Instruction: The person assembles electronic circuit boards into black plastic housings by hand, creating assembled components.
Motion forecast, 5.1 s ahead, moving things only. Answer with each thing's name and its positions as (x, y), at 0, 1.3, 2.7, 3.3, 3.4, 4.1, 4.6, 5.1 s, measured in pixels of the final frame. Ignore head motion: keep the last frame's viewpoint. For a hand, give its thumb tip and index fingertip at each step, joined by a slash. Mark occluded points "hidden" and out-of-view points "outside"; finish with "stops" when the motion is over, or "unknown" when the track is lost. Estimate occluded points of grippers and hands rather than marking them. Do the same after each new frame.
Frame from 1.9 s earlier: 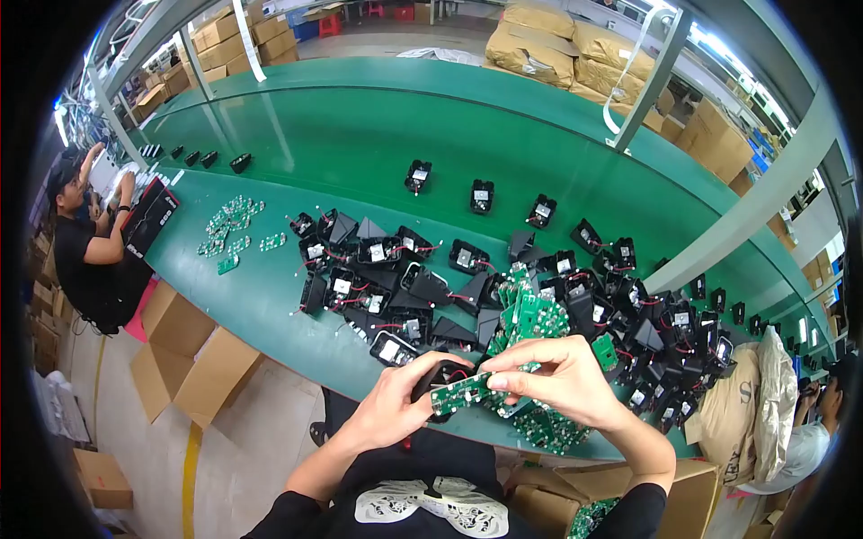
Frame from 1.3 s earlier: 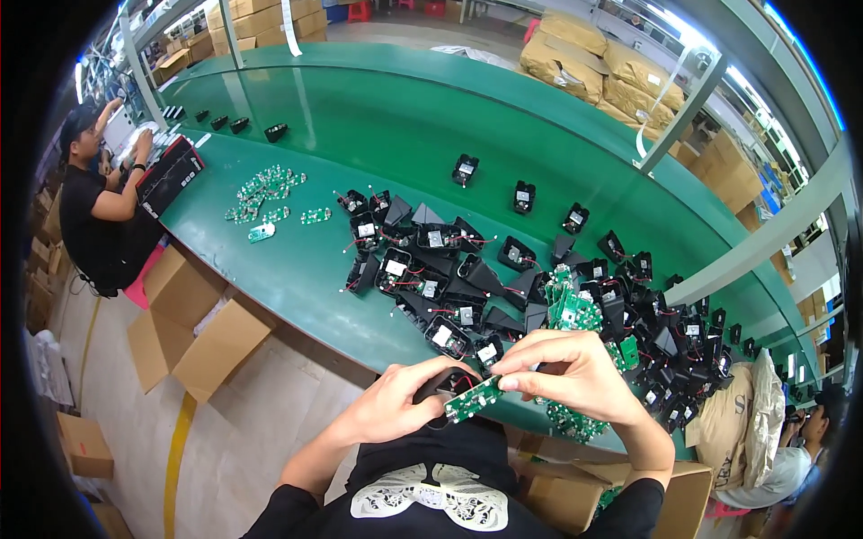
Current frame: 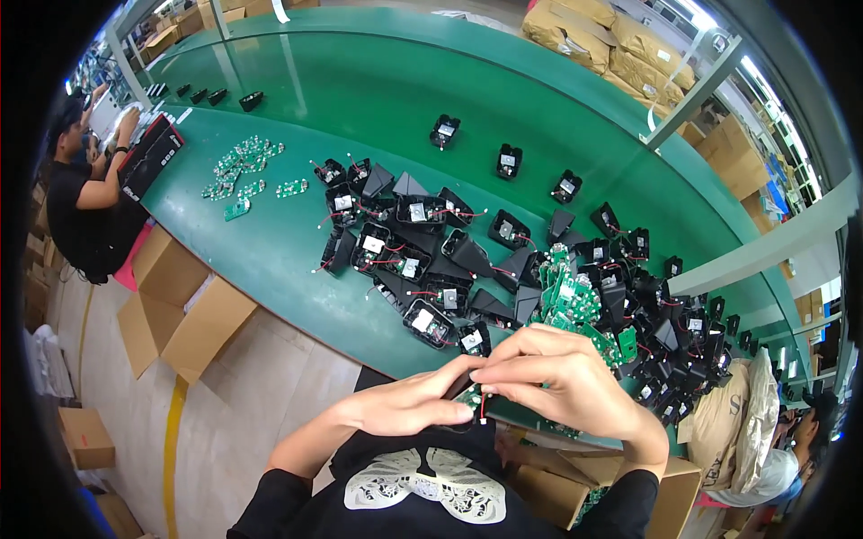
green circuit board: (471, 398) (474, 368) hidden (476, 365) (480, 370) (485, 387) (494, 382) (502, 383)
black plastic housing: (461, 389) (474, 366) (484, 362) (470, 365) (472, 369) (481, 384) (487, 379) (494, 382)
left hand: (468, 411)/(489, 366) (473, 373)/(477, 319) (482, 379)/(502, 324) (475, 384)/(484, 321) (477, 393)/(483, 326) (480, 408)/(498, 345) (491, 409)/(498, 329) (498, 416)/(506, 337)
right hand: (497, 387)/(482, 373) (487, 381)/(489, 320) (475, 394)/(478, 386) (497, 391)/(497, 378) (501, 388)/(502, 379) (505, 390)/(504, 387) (512, 389)/(508, 377) (514, 388)/(518, 389)

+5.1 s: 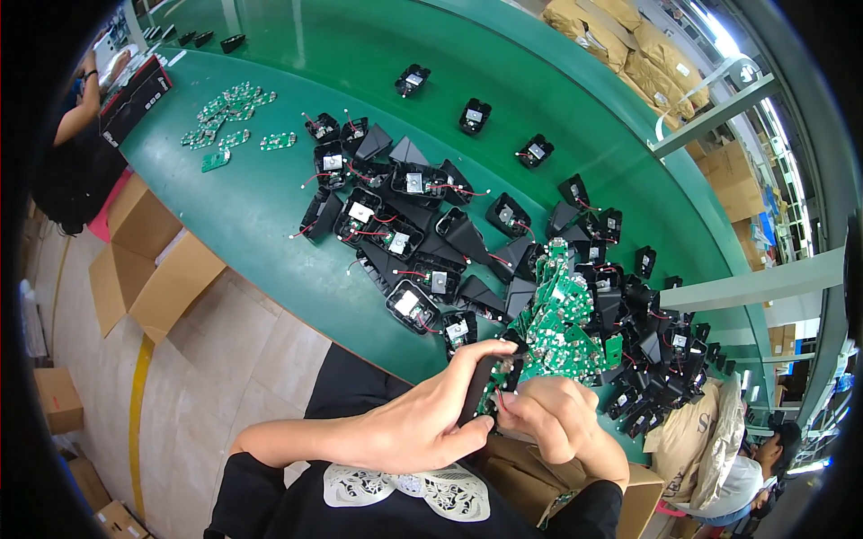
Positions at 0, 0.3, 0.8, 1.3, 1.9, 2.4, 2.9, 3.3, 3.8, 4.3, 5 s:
green circuit board: (495, 387) (496, 388) (496, 395) (497, 387) hidden hidden (462, 348) (460, 356) hidden hidden (451, 360)
black plastic housing: (488, 385) (491, 386) (491, 393) (491, 385) (482, 372) (465, 352) (458, 343) (457, 345) (457, 358) (451, 352) (450, 360)
left hand: (489, 422)/(505, 338) (489, 420)/(505, 336) (489, 426)/(507, 346) (488, 419)/(502, 337) (478, 397)/(500, 328) (471, 354)/(490, 334) (462, 376)/(453, 292) (460, 368)/(457, 291) (458, 381)/(467, 319) (451, 371)/(457, 312) (442, 385)/(458, 309)
right hand: (505, 391)/(513, 395) (508, 397)/(519, 399) (503, 400)/(515, 403) (503, 395)/(515, 399) (492, 385)/(502, 376) (488, 368)/(473, 353) (472, 357)/(488, 335) (472, 356)/(480, 338) (477, 372)/(480, 351) (463, 359)/(475, 347) (499, 377)/(479, 354)

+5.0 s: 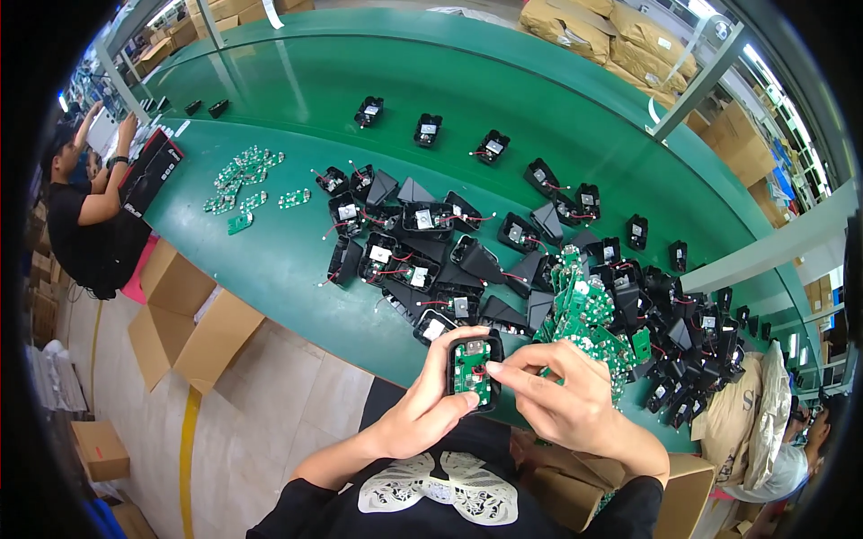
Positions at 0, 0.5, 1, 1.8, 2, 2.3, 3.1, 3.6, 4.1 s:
green circuit board: (472, 372) (480, 359) (330, 112) (305, 100) stops
black plastic housing: (473, 372) (480, 359) (331, 113) (305, 101) stops
black plastic housing: (368, 112) (368, 112) (368, 112) (363, 105) (402, 115) (404, 127) (508, 289) (495, 329) (496, 325)
black plastic housing: (426, 129) (426, 129) (426, 129) (426, 129) (427, 122) (418, 126) (657, 286) hidden hidden
green circuit board: hidden hidden hidden hidden hidden hidden hidden (566, 259) (572, 288)
left hand: (469, 396)/(477, 325) (477, 362)/(485, 315) (323, 108)/(323, 110) (368, 130)/(367, 98) (408, 133)/(406, 114) (404, 137)/(409, 123) (491, 287)/(495, 253) (472, 299)/(501, 322) (483, 293)/(507, 314)
right hand: (523, 383)/(496, 363) (534, 369)/(499, 358) (627, 274)/(617, 259) (443, 172)/(452, 122) (429, 156)/(439, 109) (410, 150)/(421, 120) (636, 302)/(651, 272) (577, 306)/(570, 271) (594, 299)/(593, 285)

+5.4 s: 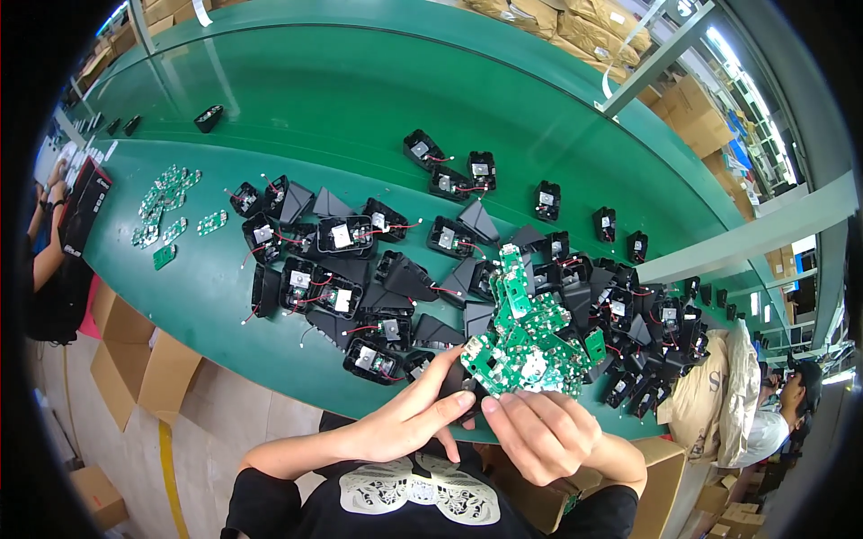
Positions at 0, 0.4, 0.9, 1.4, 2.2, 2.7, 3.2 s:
black plastic housing: (461, 384) (461, 377) (463, 380) (461, 379) (465, 382) (448, 360) (475, 371)
green circuit board: (491, 367) (485, 378) (469, 378) (470, 384) (468, 382) hidden hidden
left hand: (472, 394)/(476, 346) (467, 387)/(480, 337) (463, 382)/(473, 337) (460, 389)/(465, 330) (463, 384)/(469, 335) (434, 371)/(463, 315) (443, 386)/(487, 332)
right hand: (503, 411)/(495, 398) (490, 427)/(479, 413) (503, 420)/(511, 398) (478, 412)/(495, 379) (486, 392)/(507, 338) (519, 365)/(503, 341) (499, 405)/(492, 399)

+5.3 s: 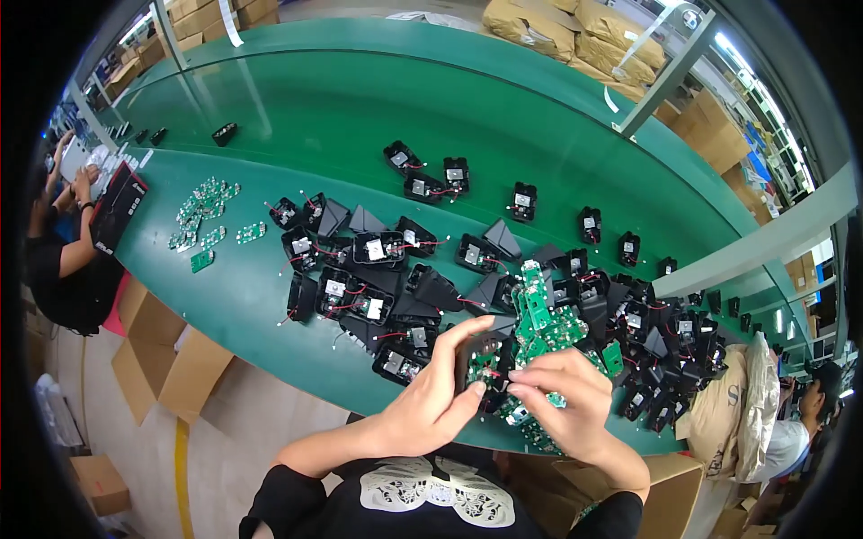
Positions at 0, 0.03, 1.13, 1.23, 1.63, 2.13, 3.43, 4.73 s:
black plastic housing: (480, 368) (480, 371) (440, 398) (428, 403) (405, 451) (460, 395) (311, 145) (268, 130)
green circuit board: (483, 368) (482, 371) hidden hidden hidden (459, 403) (313, 144) (268, 128)
black plastic housing: (402, 159) (402, 159) (402, 159) (402, 159) (402, 159) (402, 159) (402, 159) (412, 269)
left hand: (476, 382)/(478, 317) (479, 387)/(478, 319) (488, 397)/(492, 325) (492, 394)/(494, 321) (494, 400)/(495, 331) (466, 405)/(465, 332) (316, 144)/(316, 135) (407, 234)/(437, 233)
right hand: (523, 377)/(528, 364) (513, 384)/(518, 370) (499, 386)/(499, 373) (508, 373)/(508, 372) (507, 391)/(506, 378) (497, 391)/(479, 378) (552, 315)/(524, 294) (567, 316)/(570, 318)

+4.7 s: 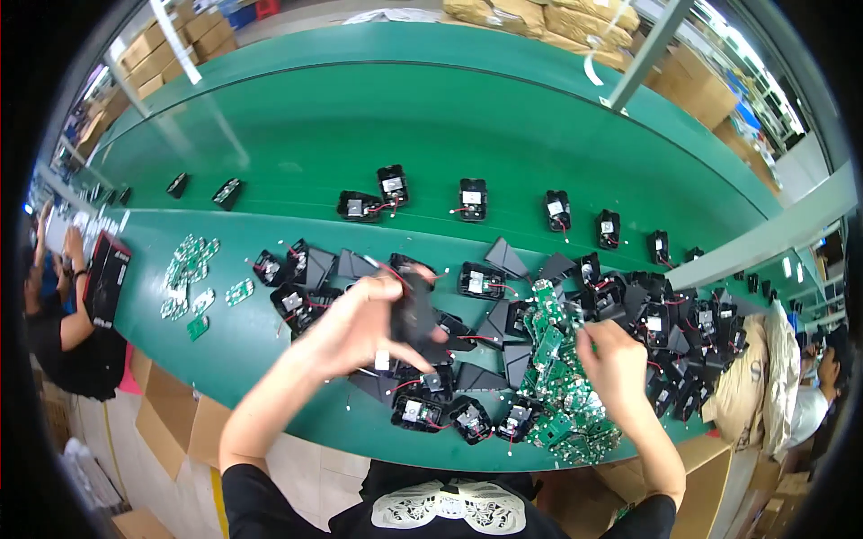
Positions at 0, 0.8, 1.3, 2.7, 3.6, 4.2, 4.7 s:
black plastic housing: (414, 313) (474, 412) (485, 406) (493, 413) (484, 408) stops
green circuit board: hidden (507, 413) (496, 416) (496, 418) (483, 408) (486, 402) hidden
left hand: (401, 288)/(434, 271) (477, 411)/(504, 375) (491, 430)/(489, 361) (493, 431)/(498, 366) (481, 411)/(487, 352) (482, 406)/(490, 346) (475, 419)/(487, 355)
right hand: (584, 331)/(587, 332) (526, 426)/(510, 423) (512, 429)/(501, 428) (500, 436)/(516, 434) (494, 430)/(515, 414) (499, 424)/(504, 393) (519, 419)/(518, 387)

